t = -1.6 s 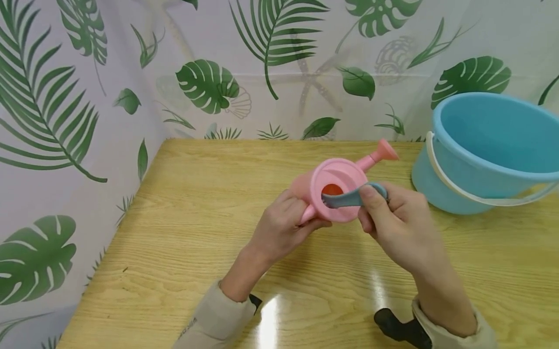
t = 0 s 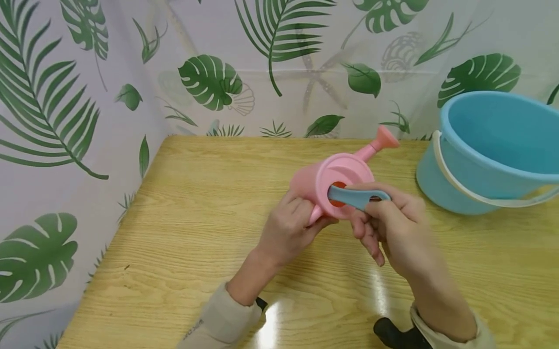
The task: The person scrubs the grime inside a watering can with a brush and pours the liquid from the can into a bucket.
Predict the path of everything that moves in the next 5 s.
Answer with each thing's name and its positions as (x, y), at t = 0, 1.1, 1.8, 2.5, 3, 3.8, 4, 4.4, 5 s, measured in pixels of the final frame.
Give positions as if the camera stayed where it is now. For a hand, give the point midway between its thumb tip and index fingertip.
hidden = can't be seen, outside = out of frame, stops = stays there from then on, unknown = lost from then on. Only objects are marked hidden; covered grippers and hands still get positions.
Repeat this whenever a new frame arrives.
small blue brush: (354, 197) (342, 195) (350, 194) (351, 192) (347, 202) (347, 194) (359, 192) (358, 195) (356, 196)
right hand: (353, 197) (348, 202) (358, 204) (349, 199) (346, 206) (360, 201) (373, 197) (373, 202) (372, 204)

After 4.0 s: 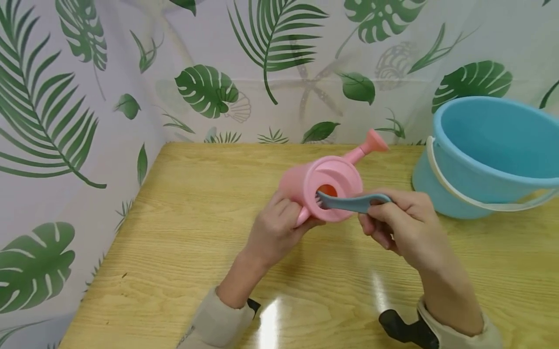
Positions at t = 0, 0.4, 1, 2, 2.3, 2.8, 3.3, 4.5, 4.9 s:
pink watering can: (321, 185) (322, 190) (323, 191) (331, 199) (323, 196) (334, 187) (336, 195) (329, 184) (327, 183)
small blue brush: (351, 204) (350, 206) (348, 207) (347, 203) (330, 209) (339, 193) (343, 201) (348, 192) (350, 190)
right hand: (365, 208) (365, 213) (364, 215) (346, 206) (334, 206) (348, 196) (350, 204) (359, 198) (364, 195)

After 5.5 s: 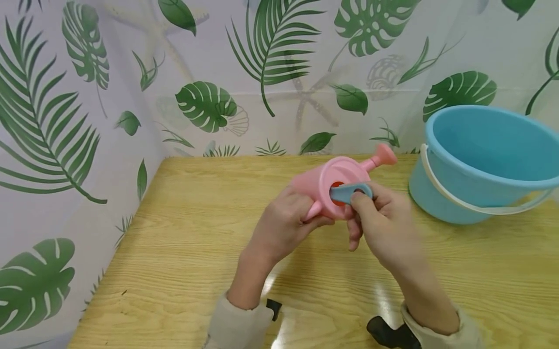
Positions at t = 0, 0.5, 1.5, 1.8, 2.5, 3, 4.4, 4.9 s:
pink watering can: (331, 185) (332, 185) (326, 182) (330, 182) (326, 185) (321, 177) (322, 180) (328, 183)
right hand: (356, 198) (356, 198) (358, 196) (344, 199) (343, 202) (360, 194) (357, 200) (364, 203)

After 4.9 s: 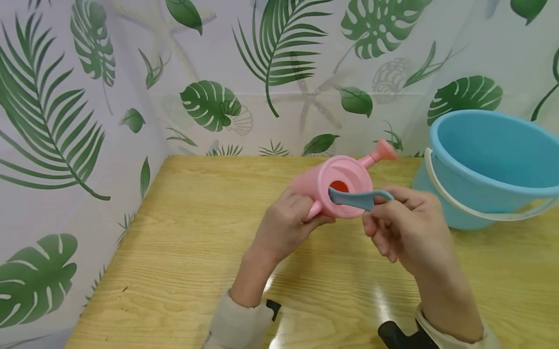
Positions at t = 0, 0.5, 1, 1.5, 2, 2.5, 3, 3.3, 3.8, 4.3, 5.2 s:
pink watering can: (332, 185) (337, 189) (343, 195) (342, 193) (334, 187) (334, 186) (326, 181) (319, 179) (321, 179) (325, 182) (332, 183)
small blue brush: (358, 200) (361, 208) (359, 202) (360, 198) (353, 199) (368, 195) (359, 188) (347, 196) (355, 196) (357, 194) (360, 190)
left hand: (328, 219) (329, 222) (334, 224) (334, 223) (327, 218) (327, 219) (323, 213) (318, 211) (319, 213) (320, 214) (328, 217)
right hand: (368, 206) (372, 214) (357, 212) (364, 203) (357, 204) (383, 196) (376, 195) (362, 204) (368, 210) (371, 206) (373, 203)

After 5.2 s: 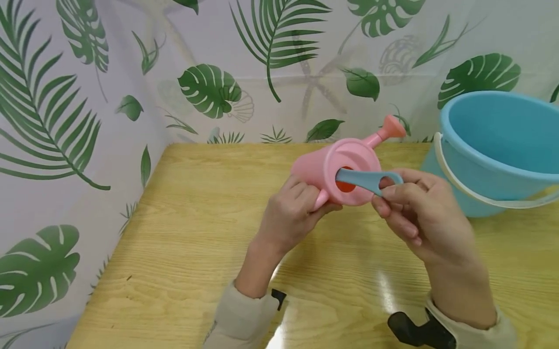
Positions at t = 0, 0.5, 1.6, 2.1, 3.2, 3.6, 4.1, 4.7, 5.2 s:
pink watering can: (336, 172) (342, 173) (342, 174) (338, 172) (349, 183) (358, 192) (349, 184) (345, 180) (344, 179)
small blue brush: (366, 179) (366, 183) (367, 187) (369, 187) (363, 189) (370, 200) (368, 196) (362, 196) (358, 195)
left hand: (332, 207) (336, 209) (336, 208) (331, 208) (336, 216) (348, 221) (339, 212) (336, 211) (333, 210)
right hand: (379, 193) (378, 193) (381, 199) (381, 194) (378, 190) (378, 204) (374, 198) (365, 193) (360, 195)

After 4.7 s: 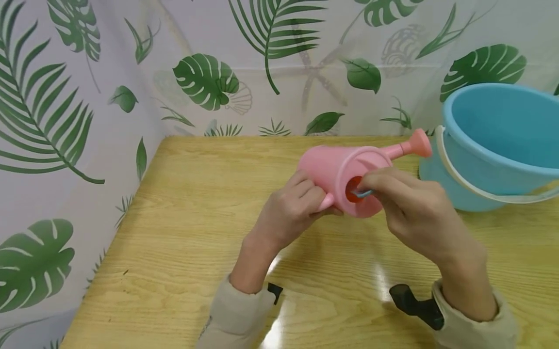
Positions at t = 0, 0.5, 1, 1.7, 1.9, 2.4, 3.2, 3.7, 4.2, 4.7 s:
small blue brush: (362, 193) (358, 192) (357, 190) (357, 185) (360, 184) (358, 185) (360, 185) (371, 181) (370, 175) (365, 187)
right hand: (365, 190) (361, 192) (361, 189) (362, 186) (362, 185) (355, 190) (364, 196) (372, 177) (374, 170) (360, 188)

